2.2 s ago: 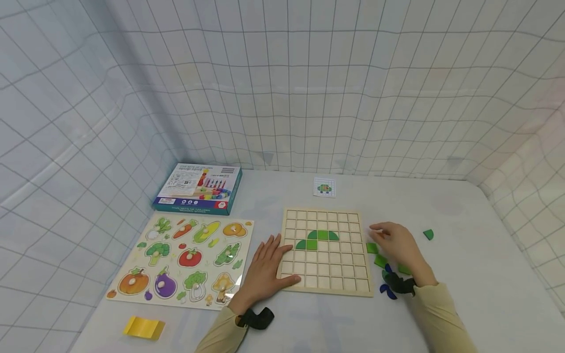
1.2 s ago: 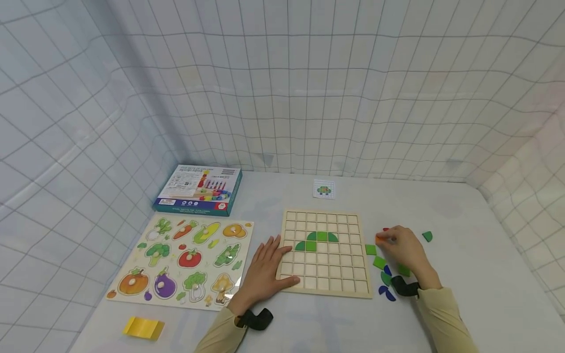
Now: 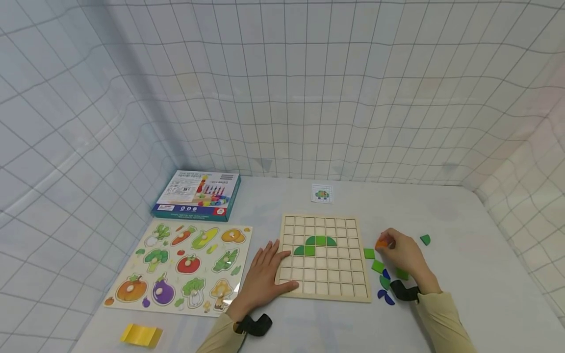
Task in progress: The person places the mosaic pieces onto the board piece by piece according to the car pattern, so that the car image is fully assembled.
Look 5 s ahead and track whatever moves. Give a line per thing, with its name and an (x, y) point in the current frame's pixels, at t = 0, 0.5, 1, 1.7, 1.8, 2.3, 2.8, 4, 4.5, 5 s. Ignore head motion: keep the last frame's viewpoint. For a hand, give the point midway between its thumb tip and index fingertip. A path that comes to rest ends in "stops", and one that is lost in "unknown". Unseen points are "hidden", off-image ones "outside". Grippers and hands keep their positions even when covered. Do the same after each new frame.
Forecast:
orange square tile: (381, 244) (360, 246) (328, 250) (321, 250) stops
right hand: (370, 245) (348, 247) (318, 251) (312, 249) (312, 249) (312, 249) (314, 251) (376, 234) (378, 239) (379, 243)

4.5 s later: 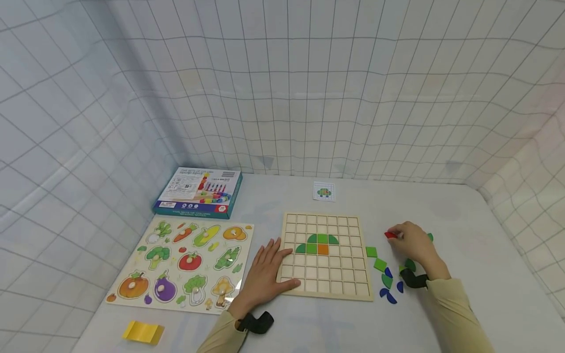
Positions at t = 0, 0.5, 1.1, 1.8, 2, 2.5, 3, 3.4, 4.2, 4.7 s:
red quarter-circle tile: (390, 235) (391, 238) (388, 240) (344, 247) (337, 248) stops
right hand: (380, 238) (382, 242) (375, 242) (334, 248) (327, 249) (324, 250) (326, 251) (332, 250) (408, 235) (415, 239)

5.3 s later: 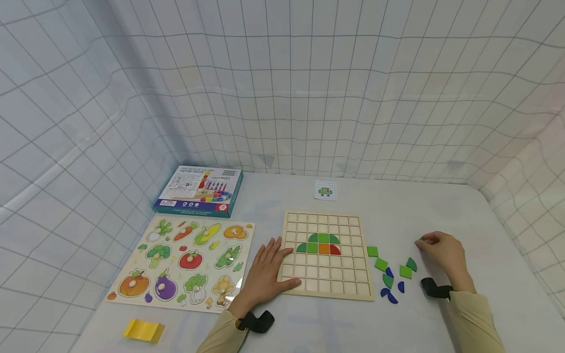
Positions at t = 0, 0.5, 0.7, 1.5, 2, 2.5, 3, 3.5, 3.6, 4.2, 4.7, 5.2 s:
dark green quarter-circle tile: (423, 239) (419, 240) (407, 240) (348, 249) stops
right hand: (412, 241) (405, 242) (394, 241) (340, 248) (337, 248) (338, 249) (339, 251) (345, 249) (351, 247) (376, 245) (372, 251) (363, 252)

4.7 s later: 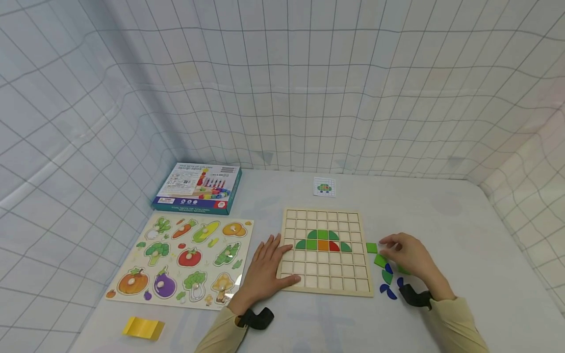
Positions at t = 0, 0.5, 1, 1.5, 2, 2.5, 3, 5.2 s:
dark green quarter-circle tile: hidden hidden hidden (411, 263) (411, 258) (410, 256) (406, 255) (301, 255)
right hand: (371, 248) (362, 249) (371, 245) (392, 253) (396, 260) (400, 259) (394, 257) (289, 253)

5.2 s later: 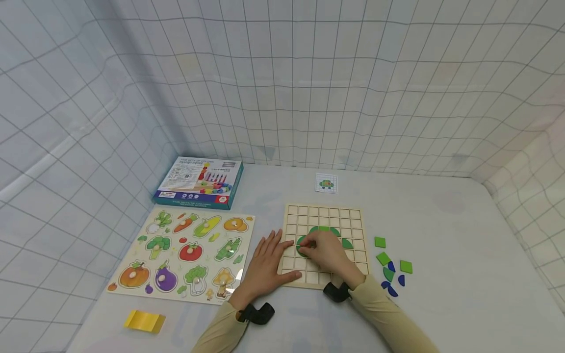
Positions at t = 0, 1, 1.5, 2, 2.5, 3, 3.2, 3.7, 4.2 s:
light green square tile: (380, 242) (380, 242) (380, 242) (380, 242) (381, 242) (382, 242) (382, 241) (377, 234) (329, 249)
right hand: (291, 249) (292, 253) (323, 249) (364, 240) (366, 243) (369, 244) (369, 243) (362, 236) (319, 250)

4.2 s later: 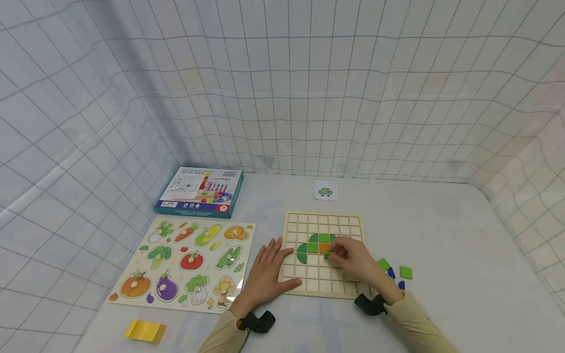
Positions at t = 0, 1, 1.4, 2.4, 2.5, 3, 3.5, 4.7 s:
light green square tile: (328, 255) (313, 258) stops
light green square tile: (384, 264) (384, 264) (384, 264) (384, 264) (384, 264) (384, 264) (383, 263) (380, 253)
right hand: (319, 256) (304, 258) (304, 258) (348, 250) (358, 247) (380, 255) (374, 265) (370, 253)

